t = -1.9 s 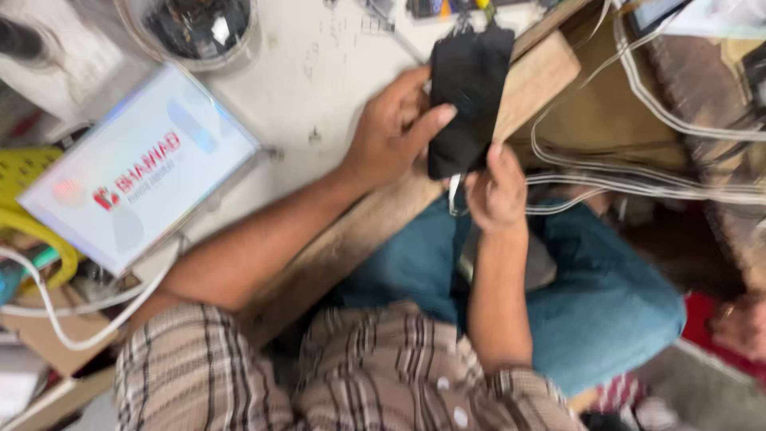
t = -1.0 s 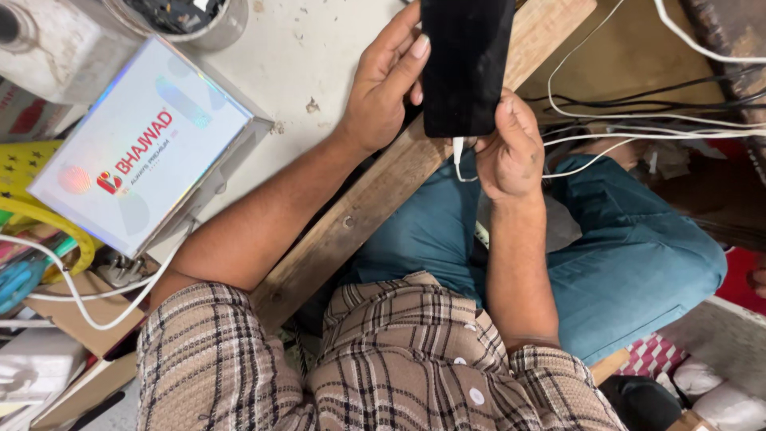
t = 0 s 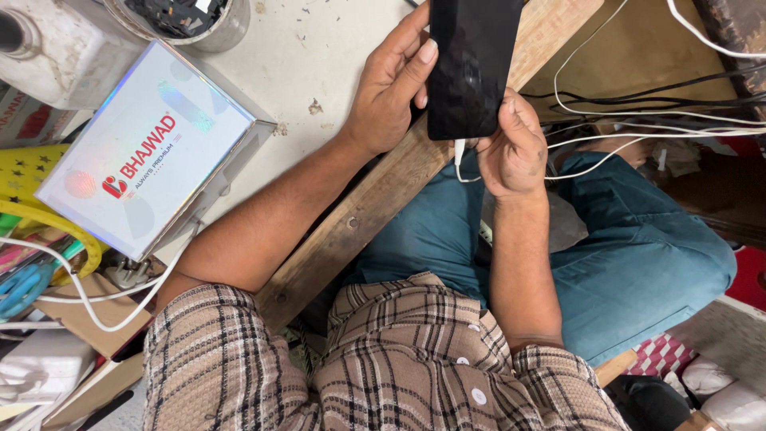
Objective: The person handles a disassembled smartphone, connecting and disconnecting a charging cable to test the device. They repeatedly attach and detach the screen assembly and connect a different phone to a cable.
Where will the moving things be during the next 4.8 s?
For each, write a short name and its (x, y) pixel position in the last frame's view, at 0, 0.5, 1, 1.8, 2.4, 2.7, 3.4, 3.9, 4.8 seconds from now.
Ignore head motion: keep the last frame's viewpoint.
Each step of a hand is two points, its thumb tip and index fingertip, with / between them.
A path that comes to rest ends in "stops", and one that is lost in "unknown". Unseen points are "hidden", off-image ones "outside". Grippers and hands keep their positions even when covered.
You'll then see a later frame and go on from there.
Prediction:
black smartphone with exposed internals: (470, 55) (472, 59) (439, 24) (440, 73) (447, 81) (445, 87) (444, 109) (455, 90) (453, 93)
white charging cable: (461, 178) (466, 180) (554, 173) (560, 186) (568, 189) (553, 194) (537, 198) (542, 202) (544, 204)
left hand: (429, 47)/outside (436, 47)/outside (442, 15)/outside (432, 39)/(420, 21) (446, 68)/(432, 43) (449, 79)/(432, 54) (462, 90)/(437, 68) (463, 84)/(442, 57) (462, 83)/(439, 60)
right hand: (511, 99)/(473, 85) (515, 102)/(481, 91) (464, 112)/(462, 87) (463, 138)/(457, 111) (470, 143)/(473, 115) (462, 127)/(465, 107) (469, 109)/(464, 107) (475, 108)/(473, 97) (469, 112)/(479, 94)

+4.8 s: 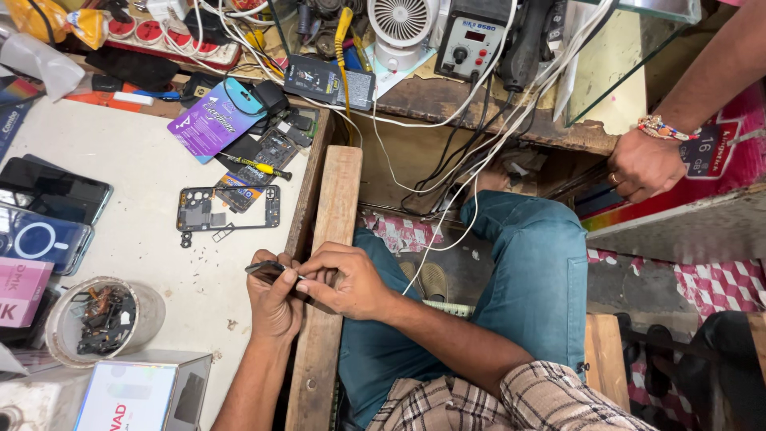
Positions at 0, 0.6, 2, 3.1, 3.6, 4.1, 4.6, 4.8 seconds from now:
black smartphone with exposed internals: (291, 281) (290, 275) (327, 307) (330, 300) (332, 298) (328, 298) (323, 294) (315, 282)
white charging cable: (407, 289) (404, 293) (376, 338) (381, 326) (382, 326) (386, 327) (401, 323) (407, 313)
left hand: (294, 271)/(276, 268) (299, 270)/(280, 268) (332, 289)/(319, 278) (344, 289)/(328, 279) (346, 289)/(329, 278) (338, 289)/(317, 273) (311, 279)/(300, 263) (290, 266)/(286, 255)
right hand: (303, 286)/(301, 273) (302, 285)/(302, 271) (292, 185)/(291, 170) unknown

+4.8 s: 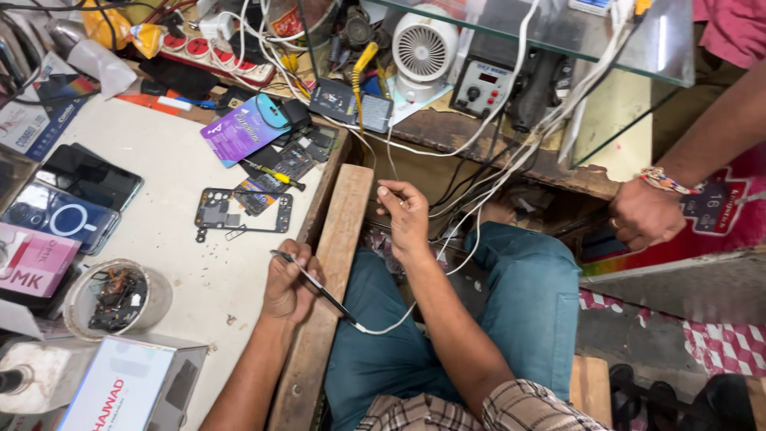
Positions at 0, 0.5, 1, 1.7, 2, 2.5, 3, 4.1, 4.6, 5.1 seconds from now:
black smartphone with exposed internals: (315, 285) (332, 247) (301, 251) (302, 265) (307, 264) (320, 266) (340, 280) (332, 280) (329, 280) (323, 258)
black plastic phone midframe: (244, 211) (244, 211) (244, 211) (244, 211) (244, 211) (244, 211) (244, 211) (241, 221) (270, 156) (382, 192)
white charging cable: (399, 323) (409, 297) (388, 271) (379, 290) (384, 284) (380, 311) (374, 328) (379, 323) (390, 331) (401, 309)
small thin metal tool: hidden hidden hidden (304, 256) (311, 257) (383, 192) (310, 171) hidden hidden hidden
left hand: (294, 267)/(291, 258) (295, 217)/(309, 214) (258, 236)/(292, 225) (236, 233)/(293, 242) (242, 226)/(295, 241) (259, 222)/(306, 241) (293, 225)/(334, 255) (293, 219)/(330, 253) (286, 218)/(327, 250) (264, 213)/(310, 234)
right hand: (381, 191)/(381, 184) (376, 193)/(376, 186) (322, 260)/(320, 252) (308, 262)/(303, 257) (315, 263)/(311, 257) (384, 199)/(386, 192) (318, 174)/(318, 171) (258, 200)/(245, 191) (300, 146)/(288, 136) (404, 179)/(400, 171)

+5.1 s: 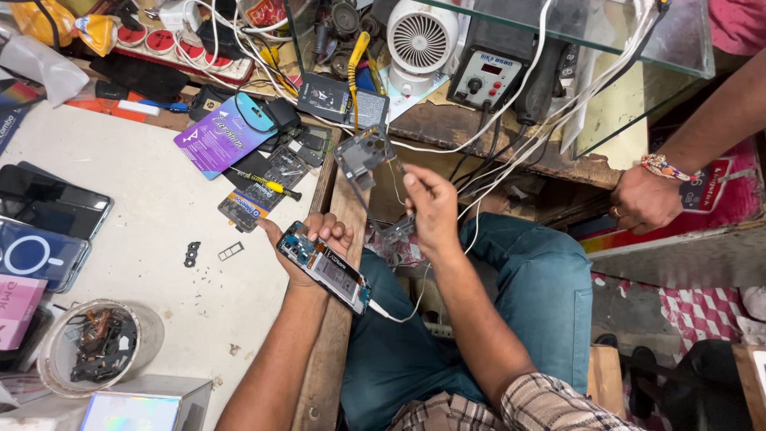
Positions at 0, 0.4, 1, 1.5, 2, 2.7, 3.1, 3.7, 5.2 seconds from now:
black smartphone with exposed internals: (323, 267) (306, 260) (299, 268) (301, 265) (294, 263) (293, 262) (300, 251) (334, 263) (311, 273)
black plastic phone midframe: (381, 192) (320, 229) (286, 271) (293, 260) (292, 255) (310, 239) (308, 241) (338, 244) (355, 231)
white charging cable: (410, 316) (422, 260) (396, 272) (396, 269) (402, 287) (407, 282) (410, 279) (424, 256) (432, 299)
left hand: (255, 223)/(308, 242) (237, 222)/(292, 235) (250, 234)/(291, 242) (254, 234)/(299, 220) (250, 235)/(297, 218) (249, 232)/(291, 215) (255, 230)/(289, 216) (271, 224)/(302, 242) (267, 242)/(296, 255)
right hand: (406, 178)/(400, 169) (339, 245)/(338, 230) (317, 289)/(306, 266) (316, 279)/(311, 264) (316, 273)/(309, 256) (321, 257)/(323, 246) (321, 261)/(324, 249) (349, 237)/(356, 235) (343, 246)/(349, 237)

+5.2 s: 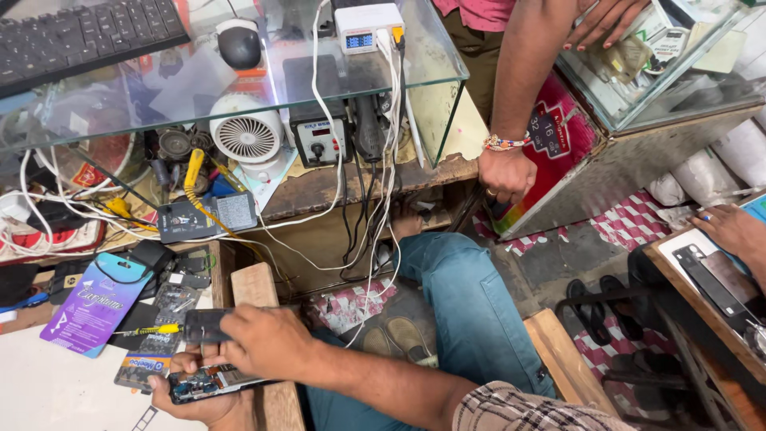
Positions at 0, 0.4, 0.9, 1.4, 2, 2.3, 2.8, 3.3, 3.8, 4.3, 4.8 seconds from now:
black smartphone with exposed internals: (218, 383) (212, 387) (205, 400) (207, 398) (199, 401) (201, 395) (207, 390) (195, 395) (196, 391) (221, 396) (199, 396)
black plastic phone midframe: (227, 326) (221, 345) (197, 383) (192, 381) (187, 378) (189, 369) (188, 364) (183, 373) (194, 358) (203, 355) (187, 378)
white charging cable: (353, 339) (349, 340) (347, 344) (342, 345) (337, 348) (337, 343) (336, 341) (332, 343) (325, 345) (310, 345) (332, 348)
left hand: (150, 381)/(192, 374) (149, 387)/(190, 378) (137, 394)/(182, 346) (133, 393)/(178, 347) (128, 388)/(179, 343) (128, 386)/(179, 342) (125, 386)/(170, 372) (128, 385)/(170, 344) (128, 381)/(170, 376) (141, 386)/(182, 383) (132, 384)/(176, 334)
right hand: (228, 344)/(231, 331) (229, 371)/(231, 354) (219, 404)/(212, 390) (205, 406)/(205, 388) (202, 408)/(201, 388) (198, 400)/(205, 381) (212, 376)/(217, 363) (199, 394)/(206, 378) (204, 380)/(215, 368) (225, 375)/(222, 362) (204, 402)/(202, 383)

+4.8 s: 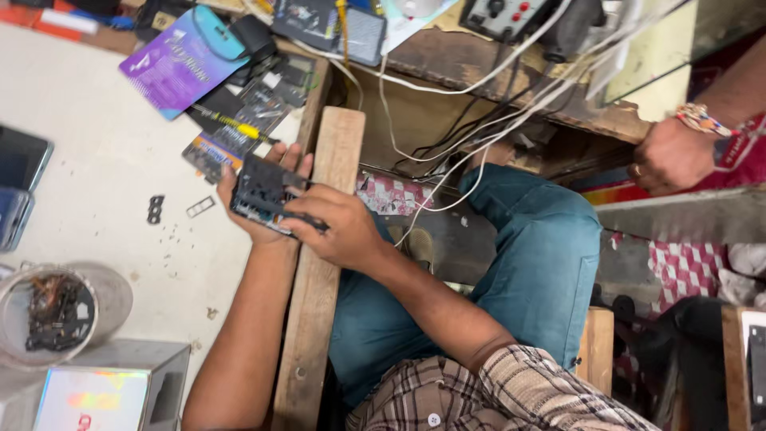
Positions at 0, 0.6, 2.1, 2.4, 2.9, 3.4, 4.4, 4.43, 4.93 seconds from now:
black smartphone with exposed internals: (273, 215) (281, 220) (287, 161) (290, 172) (289, 183) (286, 185) (306, 187) (308, 188) (313, 197)
black plastic phone midframe: (279, 195) (333, 175) (363, 145) (395, 117) (390, 134) (378, 142) (367, 155) (367, 154) (312, 154)
white charging cable: (403, 239) (394, 253) (367, 243) (372, 248) (380, 252) (378, 250) (378, 256) (378, 257) (413, 231)
left hand: (222, 174)/(273, 149) (218, 171)/(251, 190) (279, 171)/(289, 139) (284, 180)/(299, 138) (285, 176)/(302, 140) (282, 178)/(300, 142) (311, 190)/(323, 147) (312, 189)/(324, 148) (273, 183)/(318, 155)
right hand: (286, 225)/(289, 207) (338, 198)/(340, 180) (380, 152)/(370, 152) (409, 135)/(392, 141) (384, 140)/(398, 139) (391, 136)/(394, 137) (385, 154)/(385, 153) (385, 154)/(384, 153) (323, 171)/(328, 161)

